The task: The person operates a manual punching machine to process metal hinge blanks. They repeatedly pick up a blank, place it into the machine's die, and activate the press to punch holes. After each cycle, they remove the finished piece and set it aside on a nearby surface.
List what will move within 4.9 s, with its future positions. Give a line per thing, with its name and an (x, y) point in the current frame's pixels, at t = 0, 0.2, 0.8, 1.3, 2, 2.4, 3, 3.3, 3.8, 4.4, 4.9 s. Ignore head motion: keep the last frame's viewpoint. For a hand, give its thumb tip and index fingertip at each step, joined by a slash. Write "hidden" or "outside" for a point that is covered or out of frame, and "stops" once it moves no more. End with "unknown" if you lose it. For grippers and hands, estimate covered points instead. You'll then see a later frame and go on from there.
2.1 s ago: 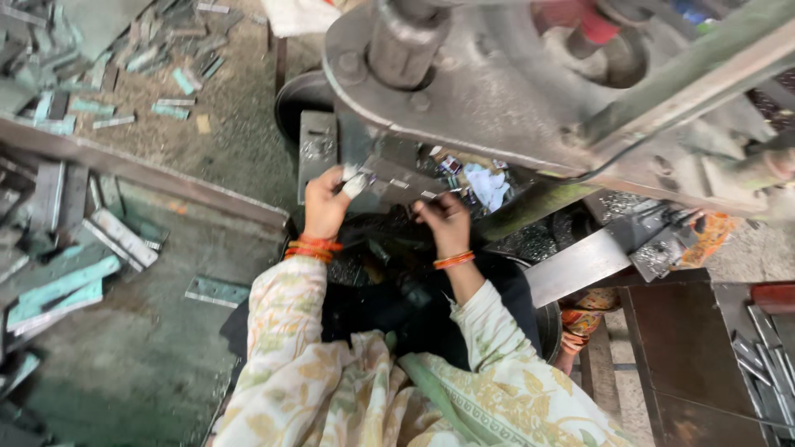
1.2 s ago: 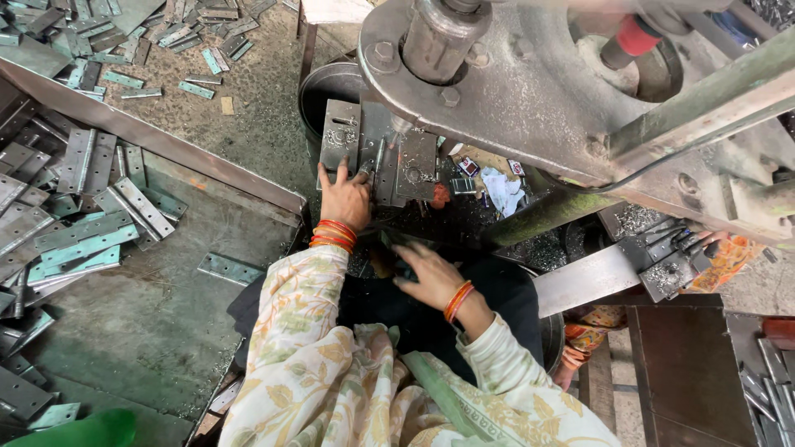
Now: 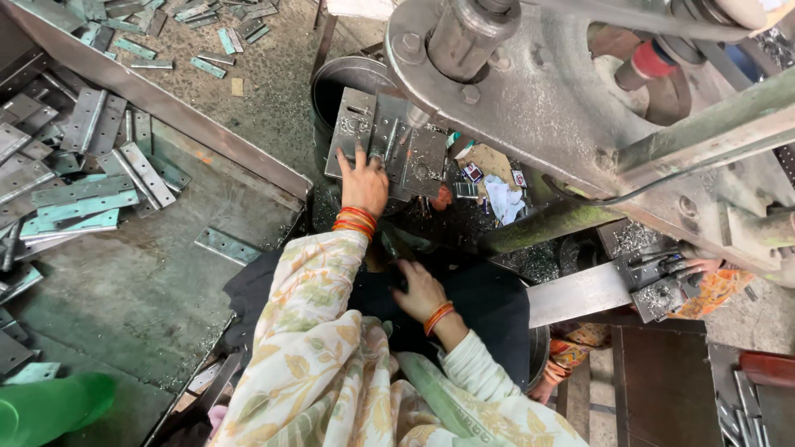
steel hinge: (390, 143) (397, 141) (395, 143) (393, 135) (401, 122) (399, 130) (400, 118) (399, 115) (400, 125) stops
steel hinge: (227, 247) (227, 247) (227, 247) (227, 247) (227, 247) (227, 247) (227, 247) (227, 247) (227, 247) (238, 245) (195, 274)
left hand: (384, 172)/(377, 164) (394, 174)/(383, 171) (400, 186)/(394, 182) (397, 178)/(392, 175) (396, 163)/(391, 163) (393, 170)/(387, 163) (392, 153)/(387, 152) (392, 149)/(385, 151) (359, 155)/(353, 137) (240, 258)/(248, 228) (194, 292)/(177, 271)
right hand: (392, 289)/(396, 260) (399, 271)/(407, 244) (398, 277)/(402, 250) (390, 300)/(390, 273) (391, 299)/(398, 270) (400, 288)/(405, 259) (399, 285)/(402, 255) (398, 295)/(401, 264) (396, 295)/(398, 265) (391, 276)/(395, 253) (389, 273)/(392, 251)

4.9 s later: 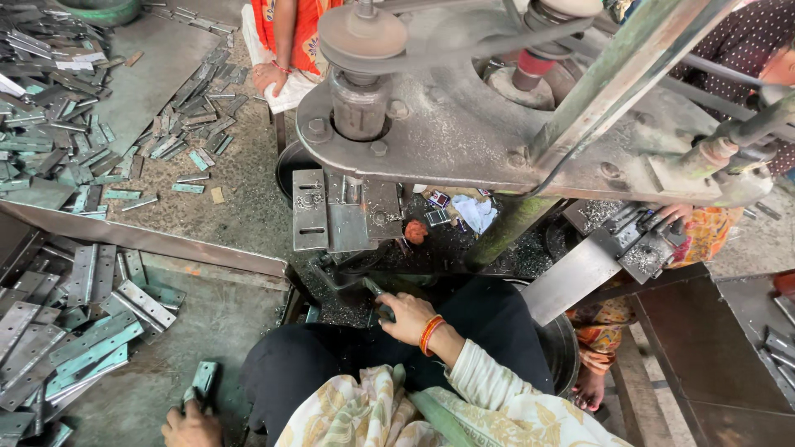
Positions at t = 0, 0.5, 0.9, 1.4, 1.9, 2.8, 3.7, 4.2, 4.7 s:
dark press lever handle: (384, 308) (384, 308) (385, 310) (388, 307) (398, 331) (398, 323) (390, 305) (399, 328) (379, 305)
steel hinge: (201, 384) (208, 387) (238, 268) (349, 207) (349, 205) (344, 199) (346, 186) (347, 188) (345, 219)
left hand: (210, 402)/(189, 387) (210, 393)/(183, 380) (248, 278)/(225, 254) (351, 256)/(356, 234) (354, 250)/(358, 228) (349, 231)/(344, 232) (353, 220)/(346, 213) (347, 211)/(342, 207) (346, 259)/(339, 255)
right hand: (381, 322)/(379, 300) (381, 325)/(378, 300) (384, 325)/(380, 300) (386, 327)/(383, 298) (392, 349)/(386, 321) (396, 344)/(391, 313) (388, 319)/(387, 290) (395, 346)/(392, 316) (378, 324)/(377, 300)

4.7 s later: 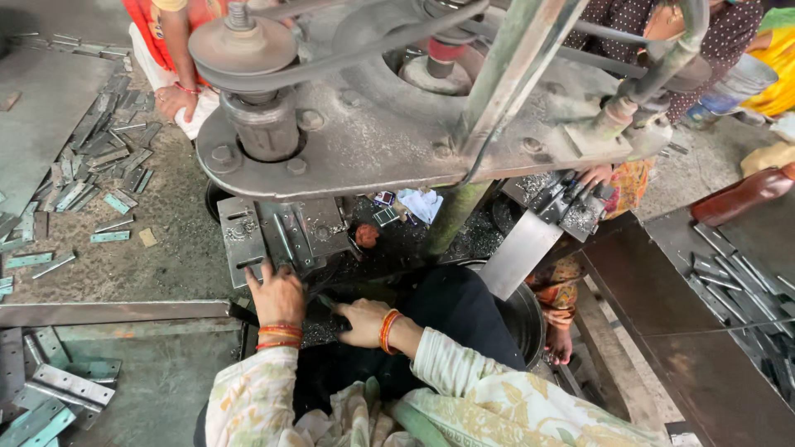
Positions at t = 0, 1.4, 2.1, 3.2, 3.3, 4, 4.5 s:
dark press lever handle: (339, 318) (364, 334) (344, 328) (355, 320) (354, 317) (357, 315) (366, 335)
steel hinge: (284, 238) (294, 259) (282, 239) (284, 216) (284, 214) (284, 205) (283, 202)
left hand: (295, 278)/(288, 276) (290, 280)/(275, 255) (283, 276)/(280, 253) (292, 246)/(288, 241) (292, 245)/(288, 241) (297, 233)/(293, 234) (302, 239)/(295, 235)
right hand: (341, 338)/(336, 313) (324, 280)/(311, 265) (353, 351)/(339, 320) (357, 337)/(345, 306) (356, 331)/(344, 302) (357, 327)/(348, 300) (367, 350)/(353, 321)

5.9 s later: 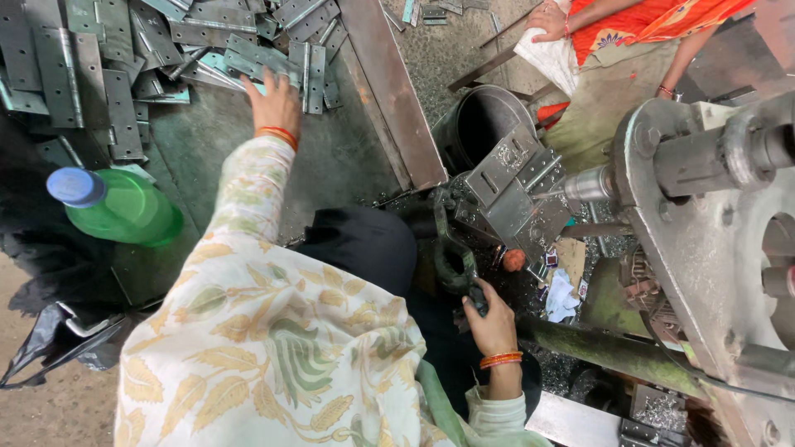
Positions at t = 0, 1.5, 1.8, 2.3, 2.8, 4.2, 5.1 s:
dark press lever handle: (477, 299) (471, 297) (470, 295) (463, 299) (460, 303) (437, 317) (446, 316)
steel hinge: (255, 62) (337, 186) (343, 174) (469, 174) (514, 203) (519, 193) (531, 187)
steel hinge: (224, 75) (253, 186) stops
steel hinge: (263, 57) (259, 151) stops
left hand: (295, 94)/(293, 80) (333, 191)/(333, 178) (338, 179)/(342, 164) (461, 172)/(466, 144) (484, 238)/(489, 213) (495, 213)/(489, 206) (504, 214)/(503, 200)
right hand: (466, 298)/(477, 278) (461, 295)/(472, 276) (460, 297)/(470, 278) (453, 300)/(466, 281) (448, 308)/(466, 287) (424, 321)/(445, 296) (431, 320)/(448, 295)

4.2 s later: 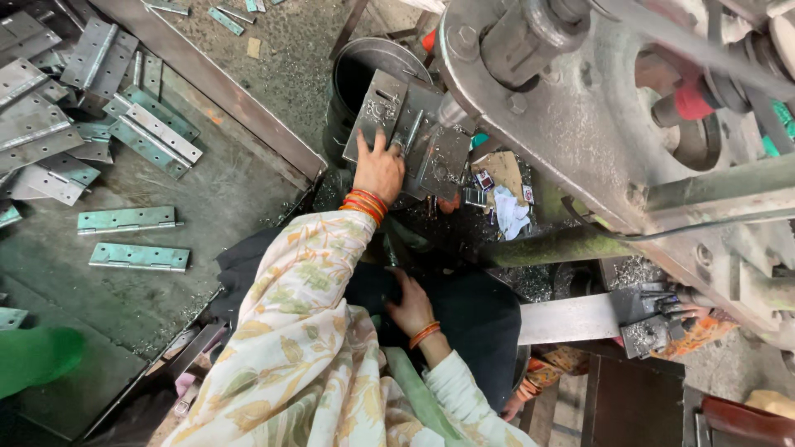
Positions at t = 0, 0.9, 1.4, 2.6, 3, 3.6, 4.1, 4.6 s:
dark press lever handle: (394, 286) (399, 281) (391, 288) (411, 262) (417, 287) (417, 287) (389, 285) (388, 289)
steel hinge: (412, 134) (421, 123) (424, 110) (420, 183) (447, 180) (403, 163) (410, 148) (414, 134)
left hand: (399, 164)/(393, 160) (409, 160)/(404, 147) (411, 146)/(405, 139) (399, 185)/(398, 173) (422, 173)/(419, 166) (394, 206)/(395, 170) (396, 183)/(395, 168) (404, 159)/(400, 150)
right hand: (384, 295)/(392, 263) (387, 291)/(393, 261) (381, 297)/(387, 268) (401, 261)/(415, 231) (465, 205)/(478, 197) (408, 219)/(411, 188) (379, 296)/(383, 267) (381, 292)/(387, 266)

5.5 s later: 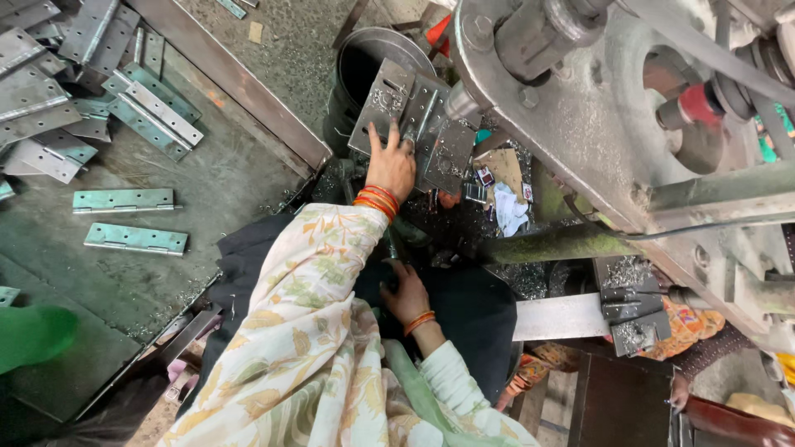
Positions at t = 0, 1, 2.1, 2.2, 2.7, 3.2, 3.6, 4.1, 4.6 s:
dark press lever handle: (391, 277) (396, 269) (410, 238) (410, 239) (407, 249) (405, 248) (403, 250) (391, 277) (392, 282)
steel hinge: (135, 238) (135, 238) (178, 253) (177, 250) (279, 116) (413, 138) (416, 132) (419, 131) (422, 123)
left hand: (413, 157)/(404, 150) (408, 143)/(406, 125) (174, 240)/(183, 216) (180, 239)/(185, 217) (286, 131)/(271, 91) (394, 183)/(391, 181) (399, 173)/(412, 161) (404, 168)/(406, 146) (410, 156)/(403, 152)
right hand: (382, 282)/(386, 257) (385, 279)/(391, 252) (402, 240)/(407, 220) (401, 242)/(406, 222) (396, 250)/(402, 229) (393, 257)/(401, 232) (393, 261)/(400, 237) (381, 287)/(387, 260) (382, 284)/(388, 259)

